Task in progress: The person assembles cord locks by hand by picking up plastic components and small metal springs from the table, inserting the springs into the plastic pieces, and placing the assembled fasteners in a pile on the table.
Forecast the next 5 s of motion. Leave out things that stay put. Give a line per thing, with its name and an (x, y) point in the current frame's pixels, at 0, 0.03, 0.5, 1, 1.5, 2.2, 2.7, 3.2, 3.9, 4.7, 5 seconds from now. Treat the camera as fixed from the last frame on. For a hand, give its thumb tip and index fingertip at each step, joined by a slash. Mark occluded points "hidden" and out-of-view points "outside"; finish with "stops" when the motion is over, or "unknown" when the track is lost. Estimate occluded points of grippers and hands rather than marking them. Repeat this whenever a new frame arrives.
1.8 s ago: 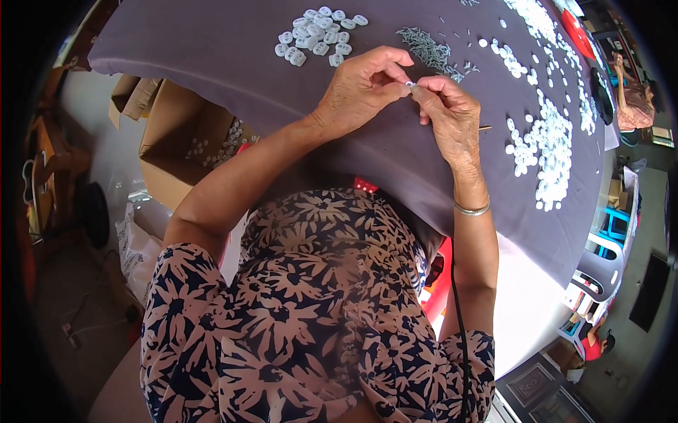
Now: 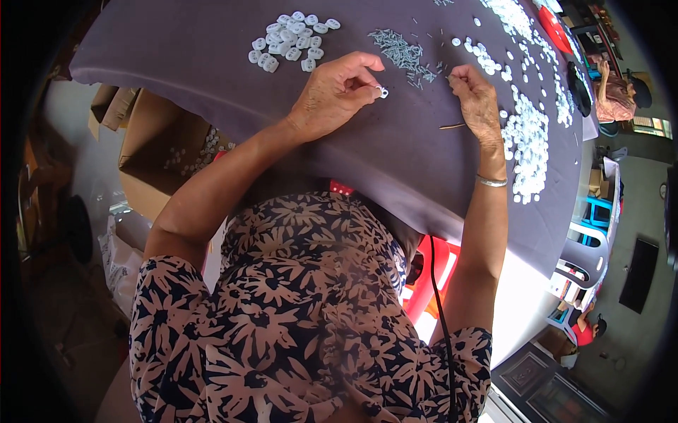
left hand: (377, 91)/(382, 71) (377, 91)/(383, 71) (379, 93)/(384, 72) (377, 92)/(383, 73) (378, 93)/(384, 74) (380, 90)/(384, 69) (379, 84)/(382, 63) (379, 84)/(382, 62) (374, 88)/(372, 60) stops
right hand: (453, 79)/(453, 79) (453, 79)/(453, 79) (462, 78)/(464, 76) (455, 81)/(455, 82) (467, 88)/(468, 87) (455, 75)/(451, 68) (395, 77)/(391, 72) (392, 79)/(387, 76) (384, 80)/(388, 79) (481, 97)/(481, 93) (488, 122)/(488, 115)

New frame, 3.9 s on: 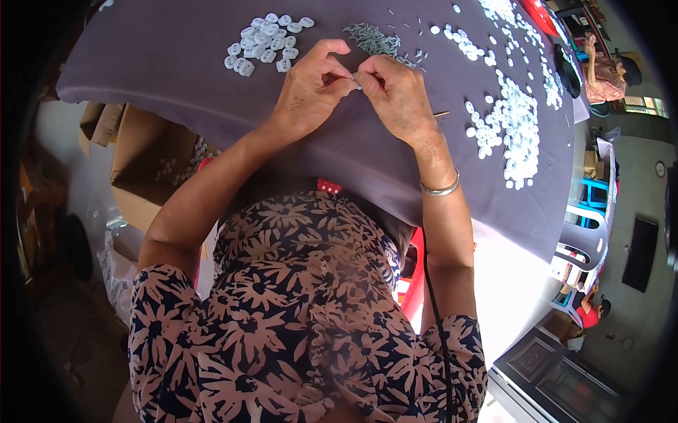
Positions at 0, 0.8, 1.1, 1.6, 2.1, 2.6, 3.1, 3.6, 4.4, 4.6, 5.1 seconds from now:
white oval cord lock housing: hidden hidden hidden hidden (373, 68) (369, 74) (364, 77) (365, 77) (360, 86) (362, 95) (356, 101)
left hand: (353, 82)/(348, 55) (354, 82)/(353, 57) (355, 82)/(352, 57) (356, 83)/(354, 58) (356, 83)/(357, 58) (356, 85)/(357, 61) (358, 82)/(357, 54) (356, 82)/(357, 53) (358, 84)/(359, 67) (360, 88)/(367, 68) (352, 90)/(371, 75)
right hand: (362, 73)/(366, 72) (464, 83)/(464, 79) (473, 108)/(473, 100) (473, 102)/(473, 94) (377, 69)/(374, 59) (375, 71)/(369, 64) (370, 75)/(365, 66) (364, 89)/(362, 71) (355, 94)/(362, 70) (352, 100)/(361, 82) (343, 105)/(361, 102)

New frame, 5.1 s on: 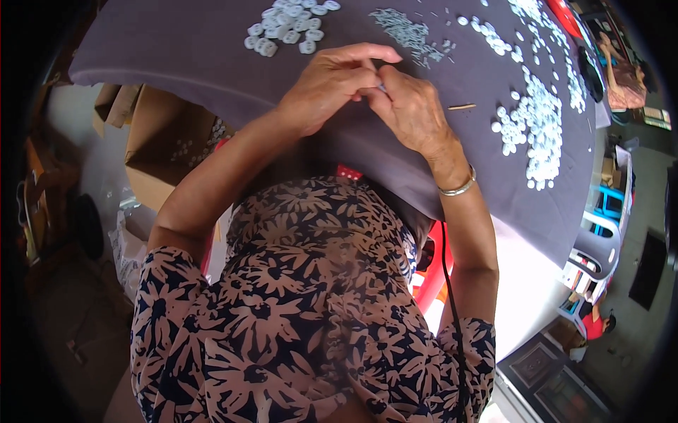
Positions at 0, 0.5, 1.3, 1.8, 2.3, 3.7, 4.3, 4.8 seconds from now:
left hand: (378, 75)/(397, 62) (365, 83)/(388, 67) (334, 42)/(340, 38) (311, 21)/(315, 13) (362, 66)/(364, 57) (375, 53)/(358, 72) (374, 54)/(359, 70) (370, 56)/(358, 72)
right hand: (368, 91)/(387, 89) (361, 95)/(382, 92) (376, 88)/(400, 83) (534, 127)/(535, 123) (515, 140)/(518, 136) (529, 128)/(529, 126) (534, 86)/(536, 82) (511, 55)/(516, 52)

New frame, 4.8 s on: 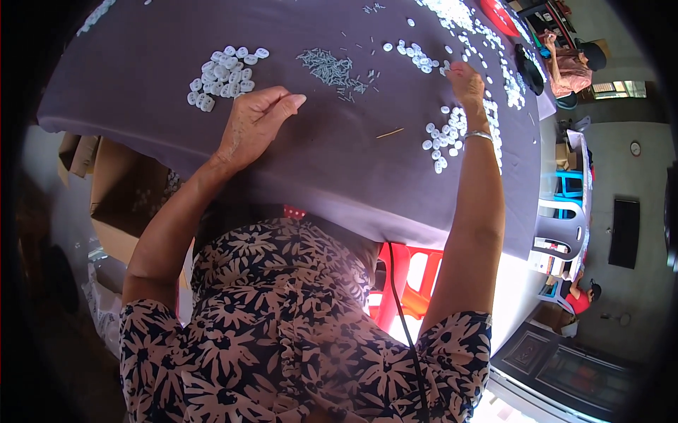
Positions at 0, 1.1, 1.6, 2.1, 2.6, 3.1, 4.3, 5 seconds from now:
small white plastic cord lock plunger: hidden hidden hidden (322, 98) (316, 98) (310, 106) (322, 105) (323, 107)
left hand: (300, 99)/(290, 115) (312, 106)/(310, 106) (314, 108)/(313, 106) (316, 103)/(318, 76) (309, 100)/(308, 77) (304, 111)/(312, 86) (316, 105)/(315, 82) (316, 107)/(316, 79)
right hand: (445, 70)/(450, 65) (455, 91)/(457, 88) (426, 88)/(433, 87) (328, 97)/(329, 94) (323, 103)/(320, 99) (321, 111)/(320, 110) (329, 93)/(325, 91) (327, 99)/(324, 94)

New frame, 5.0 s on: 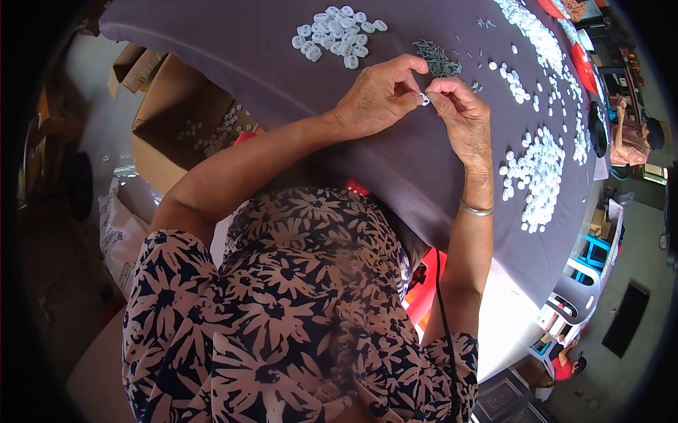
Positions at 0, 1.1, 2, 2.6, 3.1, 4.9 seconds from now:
white oval cord lock housing: hidden hidden (501, 192) (502, 189) (500, 180) (431, 91)
right hand: (431, 93)/(429, 87) (434, 93)/(429, 80) (513, 194)/(513, 190) (504, 194)/(508, 192) (500, 183)/(504, 181) (438, 92)/(435, 85)

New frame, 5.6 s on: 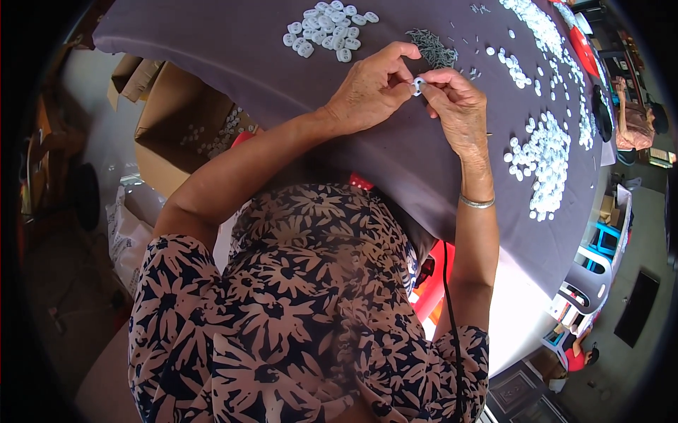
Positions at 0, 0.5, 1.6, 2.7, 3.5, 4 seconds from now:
white oval cord lock housing: (418, 82) (423, 85) (414, 101) (340, 23) hidden hidden
left hand: (410, 86)/(416, 59) (412, 84)/(415, 57) (411, 92)/(429, 78) (348, 27)/(354, 18) (394, 80)/(402, 76) (401, 70)/(401, 67)
right hand: (424, 85)/(421, 78) (417, 94)/(422, 79) (404, 102)/(421, 102) (411, 82)/(432, 89) (515, 78)/(520, 74) (519, 112)/(520, 108)

